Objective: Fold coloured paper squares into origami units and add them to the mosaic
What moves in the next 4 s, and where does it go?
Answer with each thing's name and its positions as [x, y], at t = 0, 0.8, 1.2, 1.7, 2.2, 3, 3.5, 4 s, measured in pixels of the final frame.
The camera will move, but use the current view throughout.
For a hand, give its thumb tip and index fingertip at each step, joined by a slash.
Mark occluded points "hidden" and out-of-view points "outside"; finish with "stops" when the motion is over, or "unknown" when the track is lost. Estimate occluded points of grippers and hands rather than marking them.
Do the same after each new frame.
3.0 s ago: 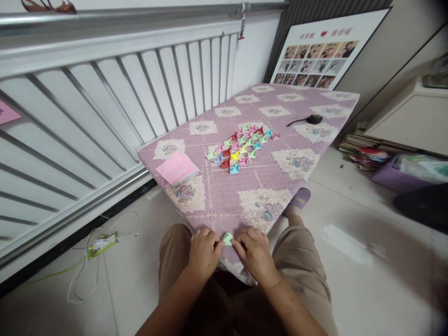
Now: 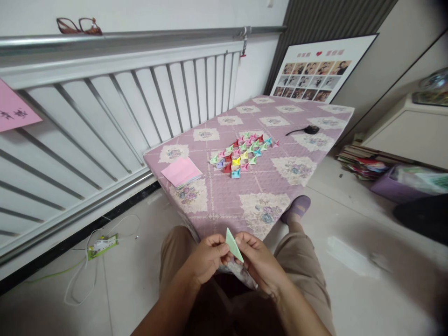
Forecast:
left hand: [230, 244]/[226, 250] [227, 249]/[222, 253] [226, 244]/[225, 253] [227, 242]/[230, 235] [232, 247]/[230, 248] [235, 250]/[233, 256] [230, 247]/[231, 254] [228, 239]/[230, 240]
right hand: [234, 237]/[233, 248] [233, 239]/[234, 242] [238, 244]/[234, 246] [239, 254]/[236, 257] [239, 245]/[242, 250] [236, 236]/[237, 244] [236, 234]/[235, 237] [237, 236]/[233, 236]

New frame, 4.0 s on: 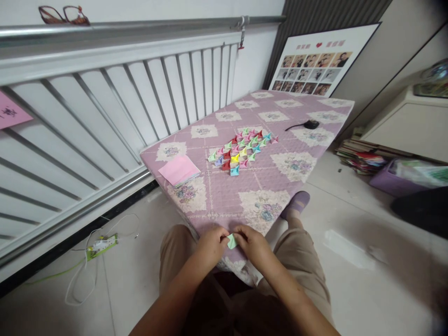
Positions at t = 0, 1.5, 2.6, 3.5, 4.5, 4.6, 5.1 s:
left hand: [228, 238]/[230, 239] [224, 251]/[230, 242] [224, 241]/[229, 237] [229, 242]/[229, 243] [226, 243]/[226, 247] [225, 243]/[225, 246] [228, 239]/[223, 243]
right hand: [236, 235]/[233, 235] [241, 253]/[232, 243] [235, 240]/[238, 244] [235, 242]/[235, 244] [236, 242]/[236, 244] [235, 239]/[238, 244] [235, 235]/[242, 242]

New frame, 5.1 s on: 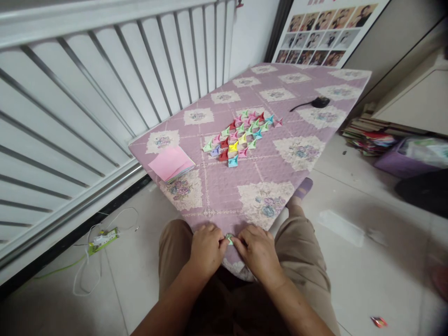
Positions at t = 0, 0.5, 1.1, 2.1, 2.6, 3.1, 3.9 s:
left hand: [226, 239]/[221, 243] [226, 239]/[222, 239] [226, 242]/[225, 244] [224, 240]/[229, 245] [221, 239]/[225, 240] [216, 236]/[221, 236] [218, 236]/[223, 237]
right hand: [234, 236]/[241, 243] [233, 236]/[240, 243] [236, 249]/[237, 239] [240, 243]/[240, 250] [242, 238]/[240, 244] [250, 234]/[247, 237] [248, 234]/[246, 236]

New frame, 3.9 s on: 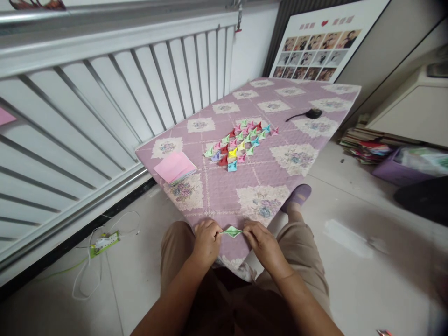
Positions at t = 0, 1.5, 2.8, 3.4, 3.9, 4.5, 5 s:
green origami paper unit: [232, 231] [230, 231] [245, 208] [245, 206] [276, 151] [275, 137] [276, 137]
left hand: [218, 234]/[222, 234] [219, 236]/[224, 229] [220, 208]/[225, 197] [220, 183]/[220, 177] stops
right hand: [245, 231]/[244, 233] [252, 227]/[249, 225] [258, 229]/[254, 230] [249, 215]/[246, 218] [279, 155]/[276, 158] [277, 139]/[274, 141] [276, 138]/[274, 140]

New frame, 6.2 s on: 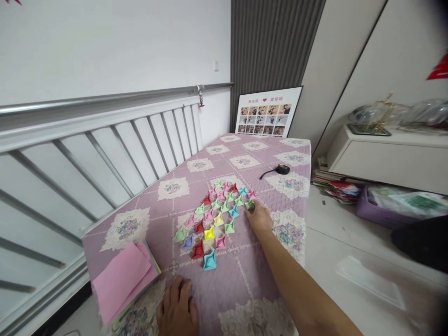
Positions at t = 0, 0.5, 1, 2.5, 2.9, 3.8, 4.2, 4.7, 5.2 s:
pink paper square: [123, 280] [123, 280] [123, 280] [116, 279] outside outside outside stops
left hand: [185, 302]/[190, 283] [185, 302]/[190, 283] [185, 302]/[190, 283] [109, 301]/[120, 278] outside unknown
right hand: [247, 210]/[254, 201] [248, 212]/[256, 201] [248, 260]/[249, 245] outside/[231, 311] outside/[221, 325] outside outside outside outside

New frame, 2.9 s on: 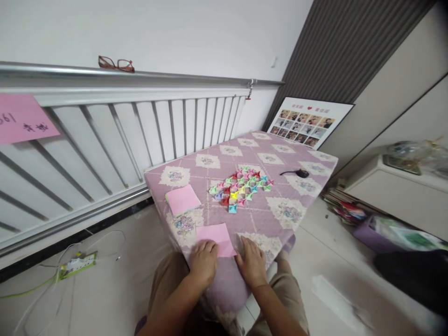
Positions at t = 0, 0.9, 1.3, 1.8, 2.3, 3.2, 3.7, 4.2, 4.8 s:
right hand: [240, 252]/[240, 237] [231, 242]/[232, 248] [230, 242]/[232, 247] [231, 242]/[233, 246] [231, 242]/[234, 249] [233, 242]/[235, 246] [221, 251]/[219, 237] [209, 258]/[213, 237] [210, 257]/[213, 237]

